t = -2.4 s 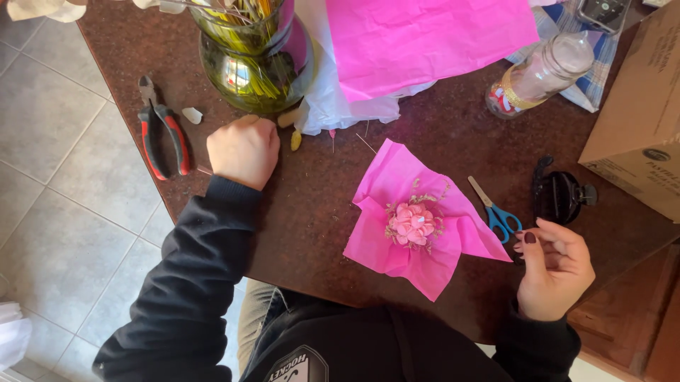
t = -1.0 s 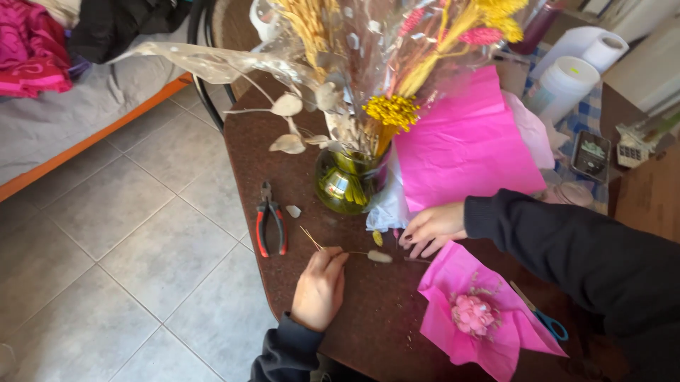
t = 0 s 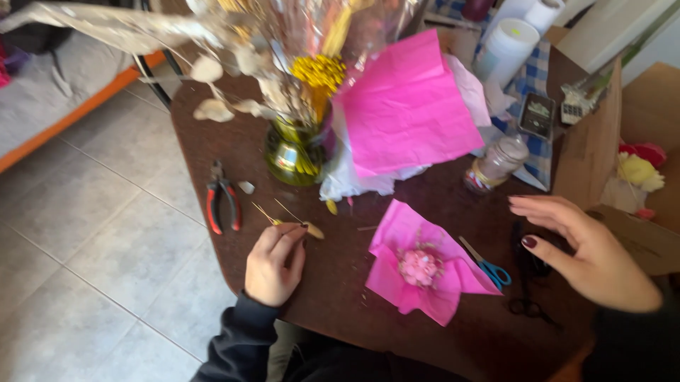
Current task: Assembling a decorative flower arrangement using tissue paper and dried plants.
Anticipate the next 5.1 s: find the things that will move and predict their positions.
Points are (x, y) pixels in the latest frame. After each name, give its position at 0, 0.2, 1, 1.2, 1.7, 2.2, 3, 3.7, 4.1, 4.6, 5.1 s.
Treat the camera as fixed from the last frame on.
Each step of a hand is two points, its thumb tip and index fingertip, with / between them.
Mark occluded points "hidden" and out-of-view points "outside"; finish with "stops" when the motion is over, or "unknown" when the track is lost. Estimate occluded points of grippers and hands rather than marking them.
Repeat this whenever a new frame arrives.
pink flower arrangement wrapped in pink tissue: (421, 266) (421, 266) (438, 257) (437, 260) (432, 269) (432, 248) (425, 255) (428, 285) (431, 287) (430, 279) (418, 271)
left hand: (298, 241)/(301, 226) (345, 258)/(346, 235) (421, 282)/(418, 242) (423, 279)/(419, 251) (419, 283)/(416, 253) (427, 269)/(420, 241) (420, 278)/(412, 249) (410, 292)/(408, 263) (429, 291)/(438, 256) (435, 293)/(428, 252) (407, 251)/(422, 252)
right hand: (528, 240)/(514, 203) (535, 259)/(537, 234) (441, 277)/(449, 240) (447, 281)/(454, 246) (451, 278)/(460, 254) (448, 272)/(448, 253) (448, 283)/(456, 249) (448, 297)/(452, 273) (453, 285)/(454, 265) (449, 290)/(447, 273) (451, 284)/(442, 262)

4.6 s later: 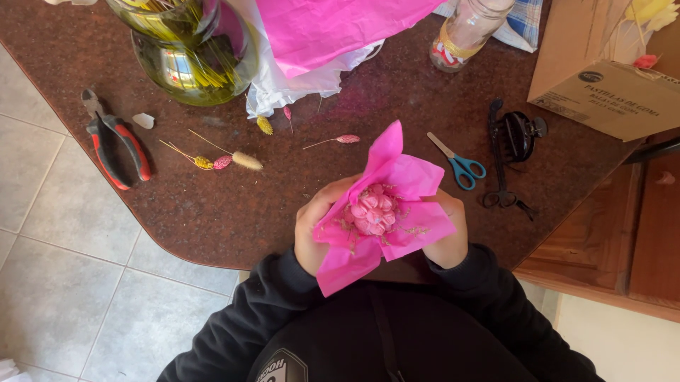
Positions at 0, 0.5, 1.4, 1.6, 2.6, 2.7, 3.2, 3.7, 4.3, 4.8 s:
pink flower arrangement wrapped in pink tissue: (373, 212) (355, 207) (346, 195) (347, 195) (343, 222) (343, 225) (343, 225) (345, 210) (358, 201) (357, 197)
left hand: (377, 229)/(361, 184) (330, 191)/(352, 186) (370, 202)/(343, 165) (367, 200)/(342, 168) (323, 184)/(349, 181) (327, 186)/(350, 183) (361, 224)/(347, 191) (364, 214)/(351, 173) (358, 217)/(352, 177) (345, 222)/(328, 165)
right hand: (400, 217)/(397, 197) (402, 210)/(389, 187) (369, 251)/(386, 233) (360, 258)/(363, 250) (385, 241)/(378, 237) (393, 238)/(375, 233) (398, 237)/(392, 222) (365, 225)/(364, 194) (370, 224)/(370, 196) (409, 199)/(402, 158)

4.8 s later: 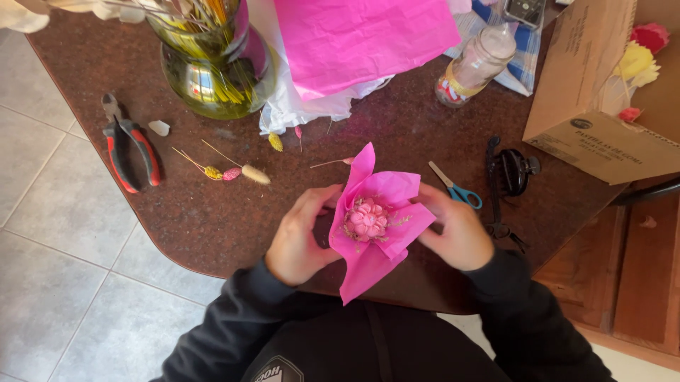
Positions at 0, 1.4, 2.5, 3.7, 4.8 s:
pink tissue paper sheet: (363, 39) outside outside stops
white tissue paper sheet: (297, 107) (297, 107) (324, 16) outside (548, 42)
green glass vase of dried flowers: (218, 67) (218, 67) (218, 67) (206, 58) (208, 49)
left hand: (353, 243)/(342, 187) (332, 46)/(344, 26) (291, 99)/(339, 35) (211, 42)/outside (351, 115)/(367, 94)
right hand: (413, 226)/(409, 187) (376, 30)/outside (382, 113)/(369, 103) outside (526, 78)/(555, 63)

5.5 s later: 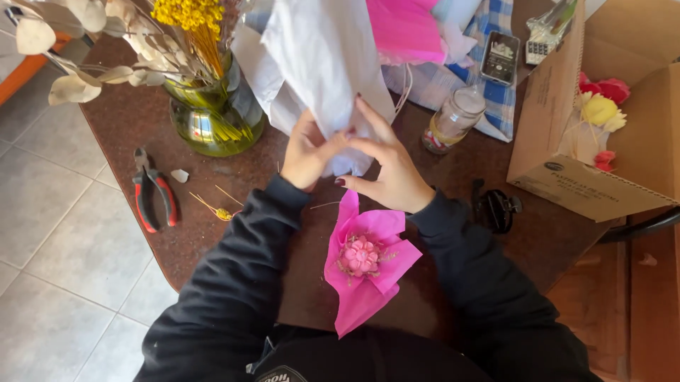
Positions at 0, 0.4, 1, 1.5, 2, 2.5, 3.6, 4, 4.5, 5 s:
white tissue paper sheet: (324, 69) (329, 84) (338, 94) (371, 102) (367, 110) (363, 104) (369, 95) (370, 92) (353, 90) (352, 137)
small glass jar with yellow ribbon: (454, 120) (455, 125) (475, 122) (492, 120) stops
left hand: (345, 136)/(340, 106) (327, 123)/(330, 109) (333, 128)/(334, 110) (326, 121)/(323, 111) (337, 129)/(334, 112) (333, 126)/(330, 111) (334, 127)/(333, 107) (320, 116)/(312, 95) (304, 111)/(277, 74) (323, 284)/(320, 235)
right hand: (347, 174)/(348, 131) (462, 119)/(502, 76) (443, 105)/(475, 71) (427, 107)/(424, 111) (418, 110)/(416, 114) (418, 112)/(415, 116) (407, 124)/(401, 110) (417, 108)/(413, 98) (393, 75)/(400, 72) (414, 260)/(408, 231)

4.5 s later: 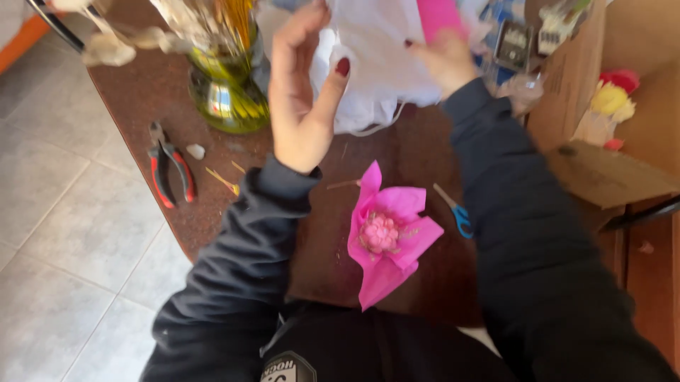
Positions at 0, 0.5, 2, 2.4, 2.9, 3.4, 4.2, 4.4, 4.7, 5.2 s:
pink flower arrangement wrapped in pink tissue: (380, 233) (380, 233) (369, 227) (354, 230) (367, 201) hidden hidden hidden hidden hidden
blue-handled scissors: (456, 210) (456, 210) (456, 210) (456, 210) (456, 205) (488, 188) (456, 204) (458, 205) (462, 206) (462, 209)
white tissue paper sheet: (377, 58) (402, 66) stops
left hand: (340, 68)/(318, 25) (341, 252)/(339, 203) (353, 208)/(371, 203) (360, 228)/(373, 202) (366, 222)/(384, 175) unknown
right hand: (414, 49)/(421, 47) (431, 233)/(425, 205) (391, 244)/(393, 207) (442, 227)/(435, 203) (465, 218)/(473, 211) (495, 210)/(500, 205) (472, 230)/(475, 207) (476, 230)/(487, 214) (479, 226)/(488, 219) (480, 232)/(485, 218)

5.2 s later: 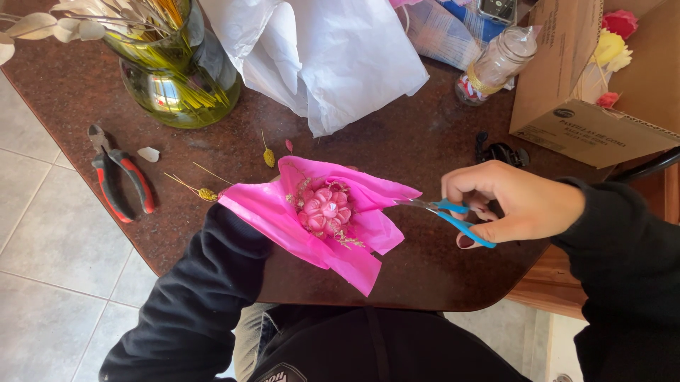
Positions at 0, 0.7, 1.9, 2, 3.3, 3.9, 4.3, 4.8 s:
pink flower arrangement wrapped in pink tissue: hidden (350, 196) (359, 212) (350, 210) stops
blue-handled scissors: (444, 210) (445, 178) (475, 210) (474, 203) (428, 186) (422, 182) (418, 182) (413, 184)
right hand: (467, 238)/(471, 220) (439, 226)/(424, 207) (470, 238)/(438, 223) (465, 232)/(448, 219) (447, 201)/(459, 194) (442, 198)/(451, 189) (436, 196)/(444, 189) (425, 192)/(434, 186)

